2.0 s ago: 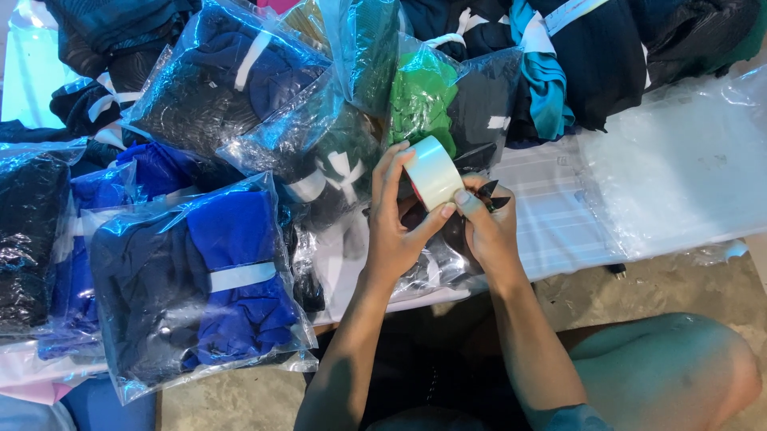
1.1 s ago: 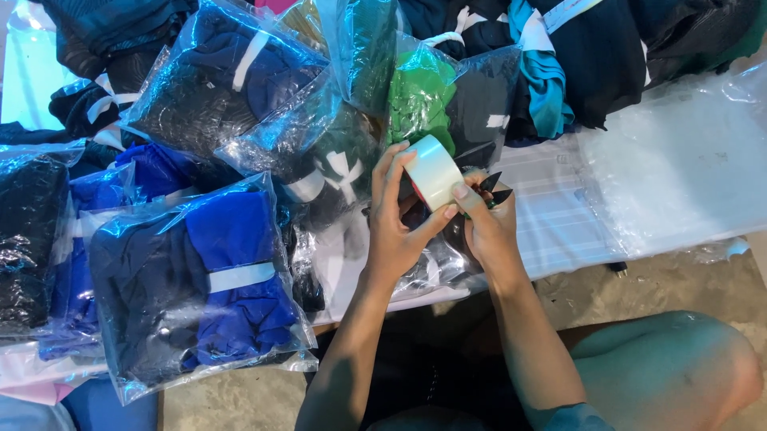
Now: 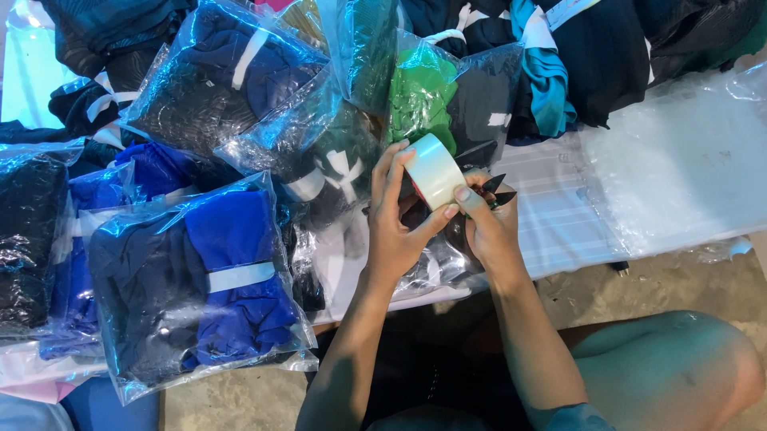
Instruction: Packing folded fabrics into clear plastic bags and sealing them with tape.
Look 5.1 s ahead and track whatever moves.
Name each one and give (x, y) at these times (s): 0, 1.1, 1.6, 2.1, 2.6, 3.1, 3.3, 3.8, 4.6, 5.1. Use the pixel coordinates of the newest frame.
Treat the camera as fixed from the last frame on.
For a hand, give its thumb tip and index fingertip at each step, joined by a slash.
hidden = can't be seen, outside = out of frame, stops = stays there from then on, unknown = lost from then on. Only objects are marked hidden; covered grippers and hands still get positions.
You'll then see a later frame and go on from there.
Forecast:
right hand: (459, 185)/(455, 192) (460, 178)/(463, 185) (458, 189)/(456, 187) (455, 189)/(458, 189) (453, 188)/(464, 186) (451, 186)/(461, 188) (452, 185)/(463, 188) (451, 183)/(461, 189) (445, 196)/(451, 181) (442, 196)/(454, 190)

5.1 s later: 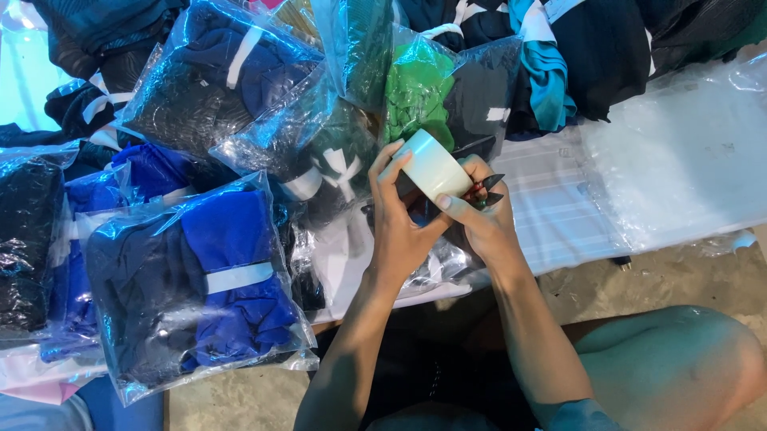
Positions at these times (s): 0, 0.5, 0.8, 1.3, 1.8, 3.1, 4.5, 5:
red and green thread snips: (482, 194) (481, 193) (481, 191) (480, 190) (483, 189) (494, 195) (497, 190) (499, 201)
left hand: (452, 202)/(408, 154) (449, 202)/(412, 153) (449, 203)/(412, 151) (448, 201)/(413, 152) (453, 202)/(415, 154) (454, 203)/(421, 152) (457, 205)/(409, 145) (453, 209)/(385, 147)
right hand: (440, 193)/(452, 187) (437, 189)/(452, 190) (434, 188)/(452, 194) (433, 183)/(450, 191) (431, 177)/(449, 194) (458, 178)/(451, 180) (487, 167)/(467, 181) (465, 181)/(458, 163)

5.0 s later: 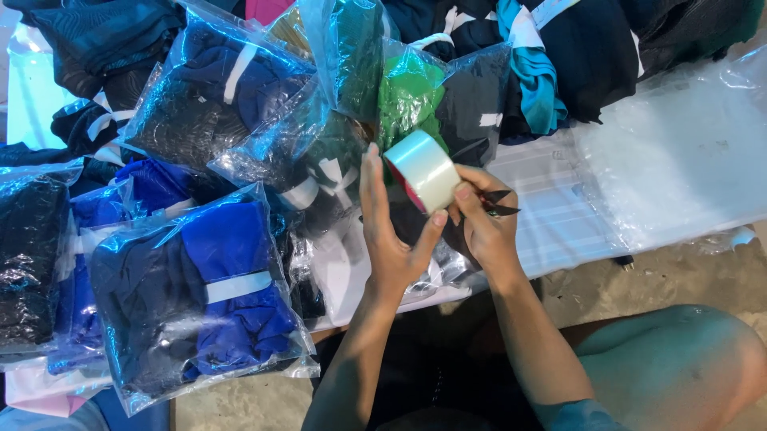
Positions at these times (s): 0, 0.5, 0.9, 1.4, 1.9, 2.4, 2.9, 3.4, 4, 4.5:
roll of clear tape with red core: (422, 171) (426, 160) (437, 166) (437, 166) (440, 168) (439, 167) (443, 170) (445, 173) (442, 187) (439, 191)
red and green thread snips: (491, 205) (477, 215) (477, 223) (471, 223) (477, 223) (476, 222) (474, 223) (460, 232) (463, 234) (473, 227)
left hand: (444, 214)/(376, 155) (406, 198)/(400, 169) (416, 198)/(410, 179) (411, 193)/(409, 181) (416, 193)/(413, 179) (416, 193)/(400, 178) (421, 195)/(417, 182) (412, 193)/(409, 188) (396, 196)/(401, 196) (391, 196)/(398, 199)
right hand: (458, 185)/(450, 168) (442, 189)/(444, 170) (448, 191)/(446, 172) (442, 191)/(438, 174) (446, 190)/(440, 173) (447, 189)/(439, 173) (448, 190)/(440, 173) (437, 197)/(430, 186) (438, 201)/(430, 194) (434, 205)/(437, 198)

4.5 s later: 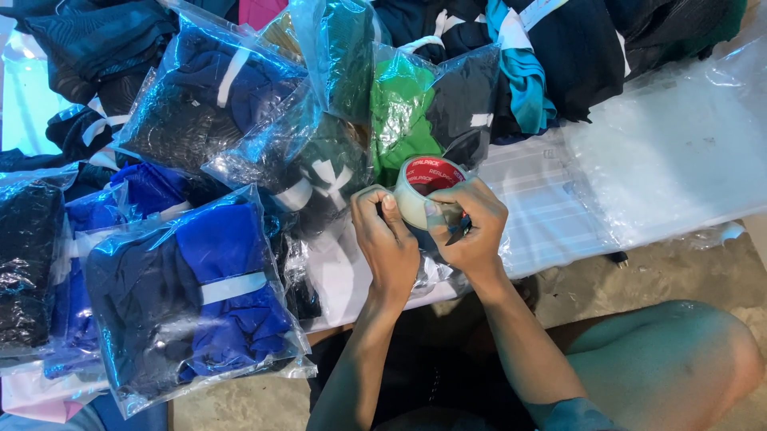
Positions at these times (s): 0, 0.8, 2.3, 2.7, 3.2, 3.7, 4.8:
roll of clear tape with red core: (430, 190) (429, 188) (407, 201) (410, 200) (421, 195) (427, 193) (435, 203)
red and green thread snips: (464, 225) (473, 209) (480, 152) (464, 162) (482, 174) (493, 168) (474, 164)
left hand: (383, 196)/(390, 199) (398, 190)/(396, 179) (376, 215)/(351, 205) (383, 210)/(361, 198) (398, 190)/(389, 177) (408, 176)/(385, 154) (414, 185)/(384, 152)
right hand: (425, 205)/(428, 197) (446, 179)/(445, 200) (475, 164)/(478, 143) (482, 169)/(478, 151) (454, 177)/(476, 156) (505, 168)/(501, 156) (488, 163)/(478, 149)

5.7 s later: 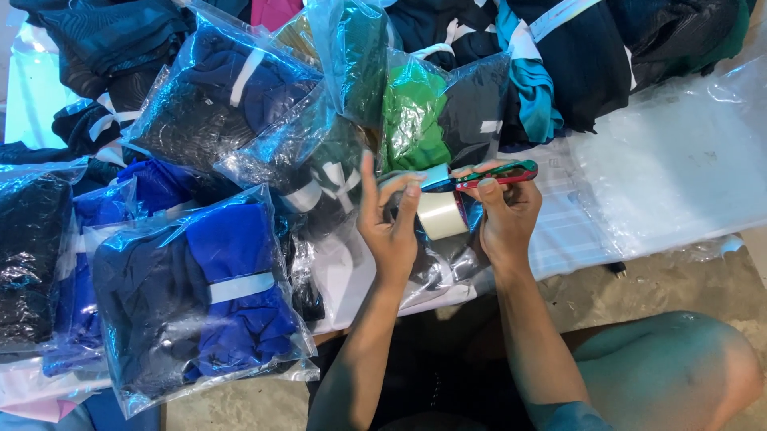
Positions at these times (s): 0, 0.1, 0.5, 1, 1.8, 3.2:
roll of clear tape with red core: (441, 204) (440, 201) (439, 199) (437, 201) (438, 198) (531, 173)
red and green thread snips: (482, 176) (480, 176) (488, 163) (442, 167) (448, 164) (546, 146)
left hand: (415, 188)/(364, 153) (395, 183)/(342, 153) (391, 180)/(354, 148) (388, 180)/(358, 154) (387, 181)/(366, 159) (457, 187)/(469, 176)
right hand: (482, 177)/(480, 169) (483, 175)/(482, 169) (496, 169)/(495, 152) (457, 187)/(442, 169) (442, 188)/(443, 154) (507, 173)/(538, 129)

